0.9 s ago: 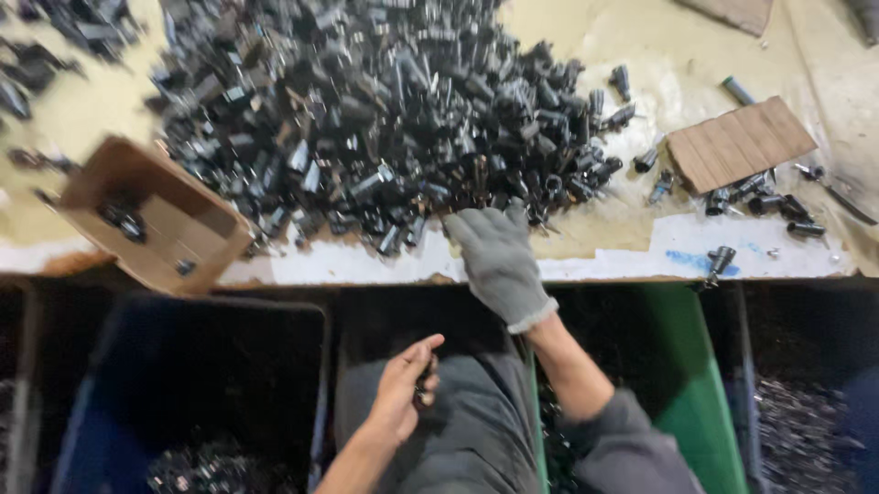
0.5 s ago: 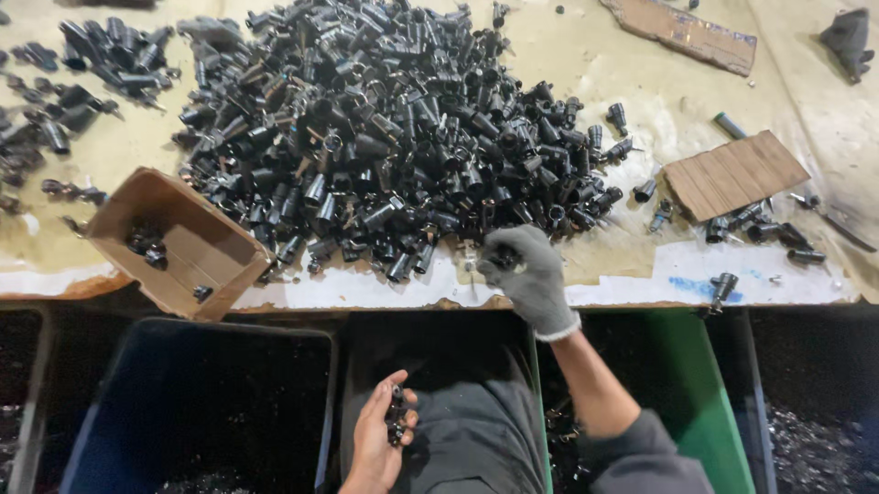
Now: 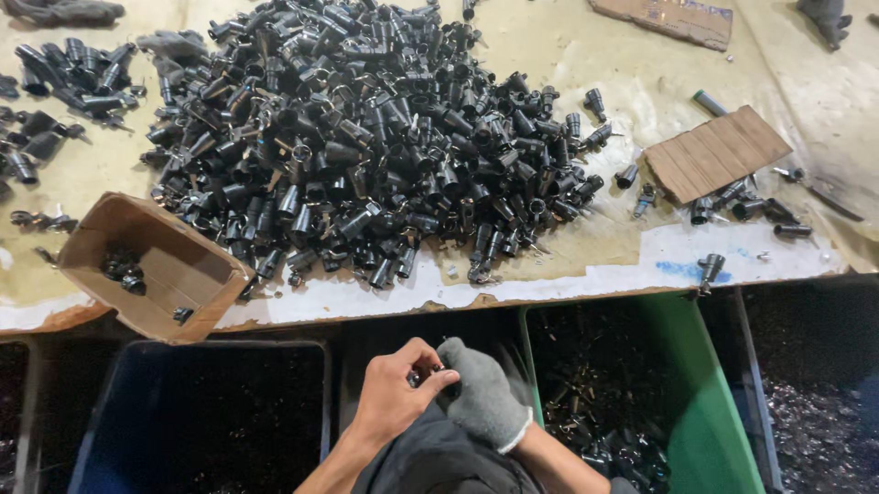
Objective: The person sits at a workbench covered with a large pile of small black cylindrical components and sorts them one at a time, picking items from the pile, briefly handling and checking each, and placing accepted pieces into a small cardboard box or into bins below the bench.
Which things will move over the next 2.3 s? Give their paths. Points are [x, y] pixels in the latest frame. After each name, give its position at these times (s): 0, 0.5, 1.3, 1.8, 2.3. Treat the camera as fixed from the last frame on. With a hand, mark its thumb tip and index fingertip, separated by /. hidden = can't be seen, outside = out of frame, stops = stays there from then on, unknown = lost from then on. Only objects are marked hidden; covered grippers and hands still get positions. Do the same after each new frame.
handful of small black parts: [416, 376] [407, 387] [406, 432] [410, 394] [371, 370]
black cylindrical component: [482, 240] [482, 240] [482, 240] [467, 218] [469, 318]
left hand: [450, 374]/[433, 368] [438, 387]/[441, 379] [391, 392]/[410, 394] [403, 369]/[414, 360] [407, 360]/[399, 356]
right hand: [437, 382]/[440, 361] [439, 394]/[427, 347] [548, 367]/[553, 354] [461, 236]/[478, 224] [463, 333]/[466, 310]

